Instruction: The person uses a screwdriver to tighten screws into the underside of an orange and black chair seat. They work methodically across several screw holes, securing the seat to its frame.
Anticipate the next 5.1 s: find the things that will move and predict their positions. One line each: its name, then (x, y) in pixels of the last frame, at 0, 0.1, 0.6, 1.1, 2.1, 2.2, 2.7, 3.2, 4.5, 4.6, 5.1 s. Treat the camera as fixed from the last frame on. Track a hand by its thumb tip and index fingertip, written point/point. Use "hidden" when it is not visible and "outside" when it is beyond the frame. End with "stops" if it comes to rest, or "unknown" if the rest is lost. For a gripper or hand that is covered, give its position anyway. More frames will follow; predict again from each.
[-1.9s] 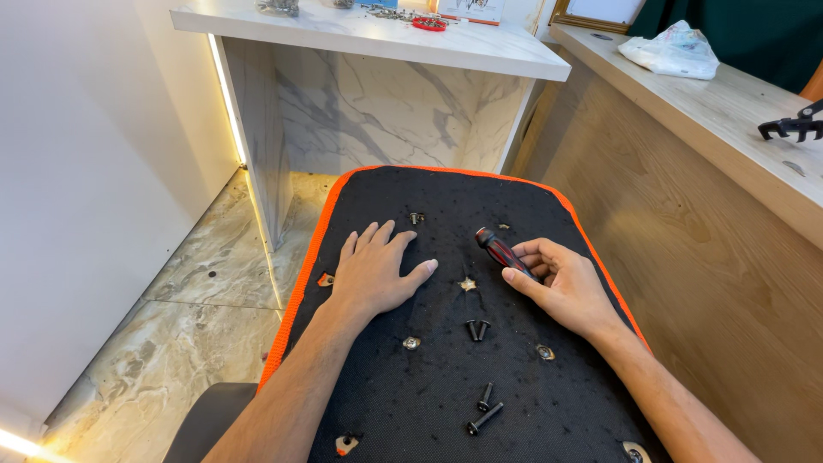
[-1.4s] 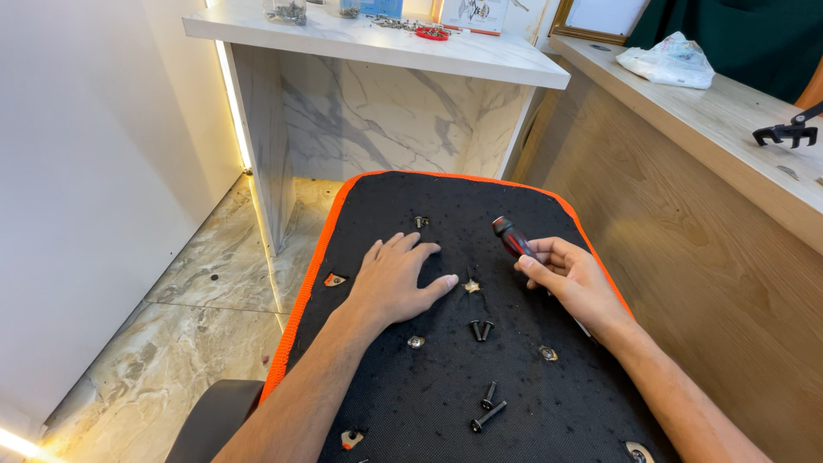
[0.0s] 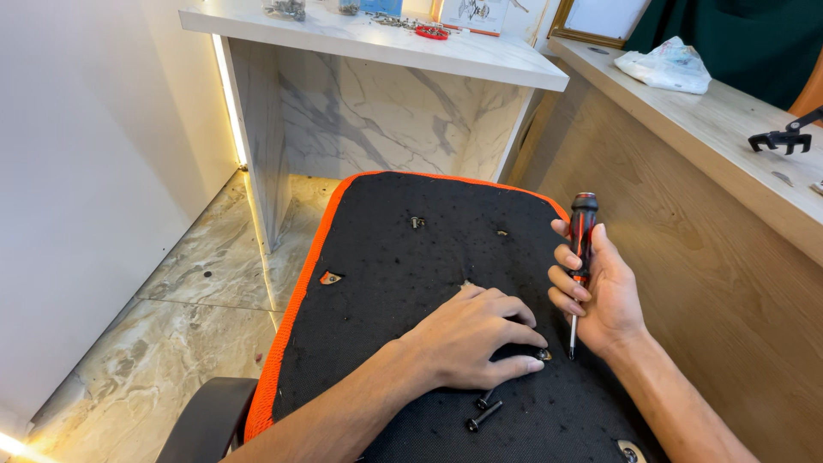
red and black screwdriver: (580, 258) (590, 256) (616, 255) (620, 271) (620, 268) (630, 269) (599, 256) (586, 258) (600, 256) stops
left hand: (534, 374)/(536, 353) (537, 374)/(549, 357) (546, 352)/(542, 341) (548, 358)/(549, 344) (548, 351)/(550, 337) (548, 350)/(549, 336) (550, 354)/(546, 336) (548, 351)/(543, 336) stops
right hand: (606, 223)/(557, 227) (619, 225)/(569, 227) (670, 232)/(605, 217) (687, 251)/(602, 263) (687, 258)/(603, 254) (703, 261)/(614, 255) (658, 229)/(585, 231) (642, 234)/(568, 226) (658, 241)/(587, 246) (638, 242)/(584, 247) (647, 237)/(573, 247)

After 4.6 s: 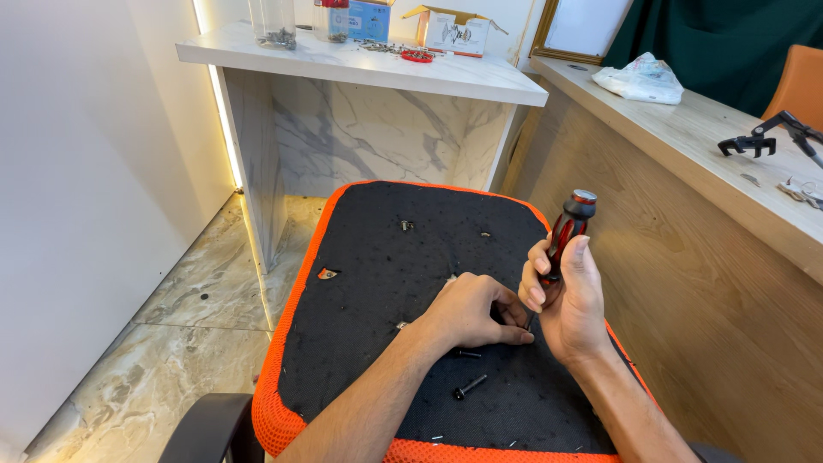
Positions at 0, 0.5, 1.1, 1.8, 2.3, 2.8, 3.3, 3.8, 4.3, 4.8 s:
right hand: (593, 238)/(549, 245) (601, 234)/(540, 246) (585, 238)/(545, 244) (587, 237)/(545, 247) (600, 232)/(539, 250) (616, 243)/(555, 243) (602, 243)/(551, 242) (598, 239)/(542, 246) (595, 241)/(552, 245) (606, 236)/(547, 247)

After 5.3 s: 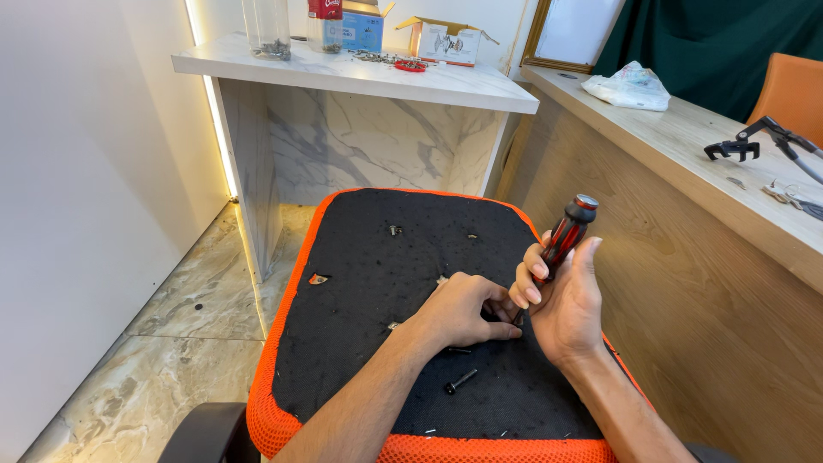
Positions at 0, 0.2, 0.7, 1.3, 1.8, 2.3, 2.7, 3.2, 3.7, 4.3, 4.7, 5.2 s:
left hand: (515, 337)/(506, 322) (516, 338)/(509, 322) (500, 320)/(514, 299) (495, 315)/(505, 307) stops
right hand: (605, 239)/(546, 245) (600, 235)/(544, 247) (598, 237)/(546, 243) (598, 237)/(539, 245) (587, 240)/(541, 245) (593, 235)/(537, 246) stops

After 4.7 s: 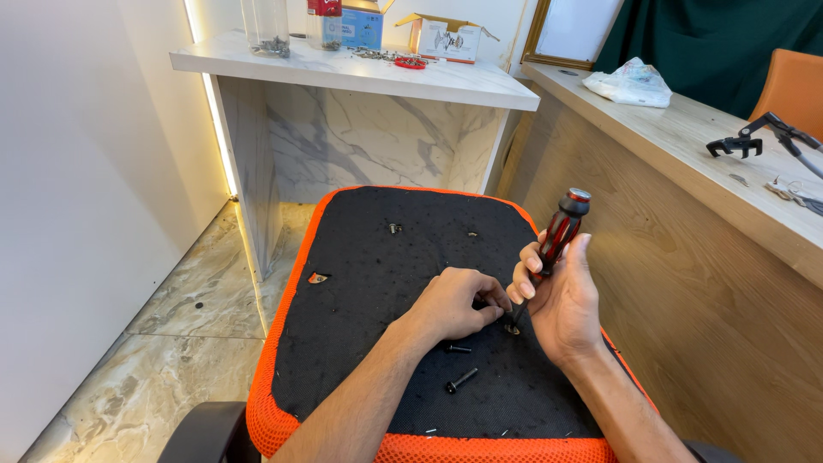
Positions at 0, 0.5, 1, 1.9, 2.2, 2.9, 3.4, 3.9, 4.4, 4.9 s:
left hand: (496, 315)/(504, 308) (496, 314)/(505, 308) (499, 329)/(505, 318) (503, 331)/(508, 319) (504, 333)/(508, 320) (505, 333)/(507, 322) (505, 333)/(507, 321) (505, 333)/(508, 321) (504, 333)/(506, 321) (511, 334)/(503, 323)

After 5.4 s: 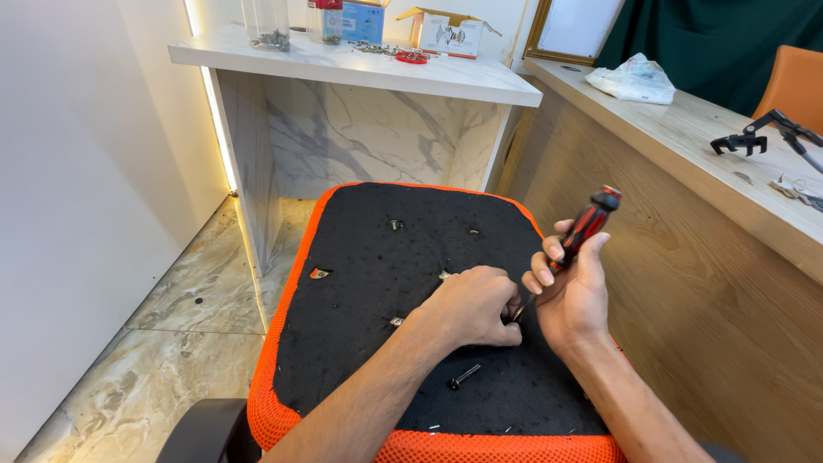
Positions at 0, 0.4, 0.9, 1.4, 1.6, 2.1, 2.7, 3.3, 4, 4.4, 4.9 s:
red and black screwdriver: (571, 246) (567, 277) (567, 280) (568, 279) (569, 278) (579, 278) (624, 295) (614, 282) (638, 286) (651, 282) (649, 281)
orange and black chair seat: (437, 297) (437, 297) (437, 297) (437, 297) (437, 297) (437, 297) (436, 290) (434, 279) stops
left hand: (511, 333)/(504, 319) (513, 335)/(509, 320) (500, 294)/(500, 288) (490, 298)/(493, 287) (490, 301)/(493, 294) (550, 356)/(538, 321) outside/(440, 353) (431, 447)/(436, 327) (579, 381)/(577, 363) (580, 380)/(572, 361) (574, 382)/(566, 364)
right hand: (610, 232)/(562, 229) (597, 254)/(559, 255) (593, 259)/(557, 260) (596, 258)/(561, 263) (596, 258)/(561, 263) (601, 257)/(570, 256) (616, 273)/(596, 278) (615, 259)/(591, 262) (671, 268)/(627, 257) (672, 273)/(636, 250) (659, 277)/(632, 250)

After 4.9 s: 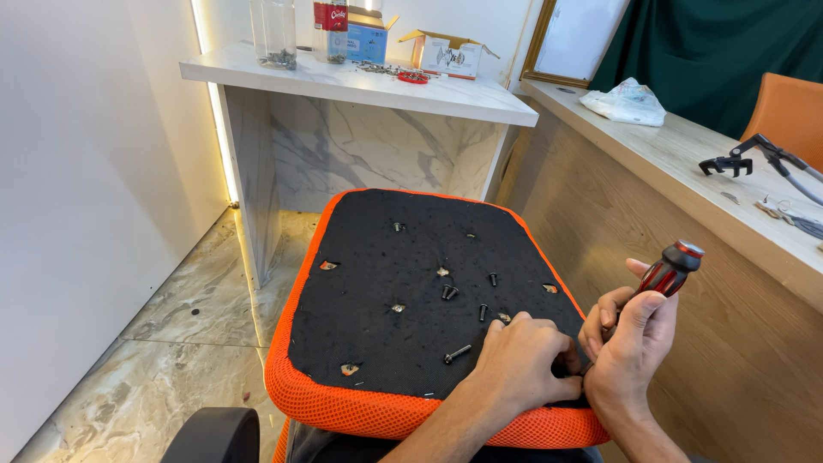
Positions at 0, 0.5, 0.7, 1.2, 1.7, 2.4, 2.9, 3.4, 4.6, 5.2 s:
red and black screwdriver: (647, 296) (632, 308) (627, 301) (621, 298) (613, 297) (611, 287) (606, 287) (605, 282) (617, 292) (612, 286)
right hand: (657, 291)/(630, 265) (696, 244)/(644, 244) (678, 221)/(630, 256) (659, 230)/(625, 276) (671, 246)/(604, 279) (652, 283)/(599, 280) (639, 278)/(593, 273) (636, 279)/(593, 271) (653, 285)/(600, 280) (648, 281)/(599, 274)

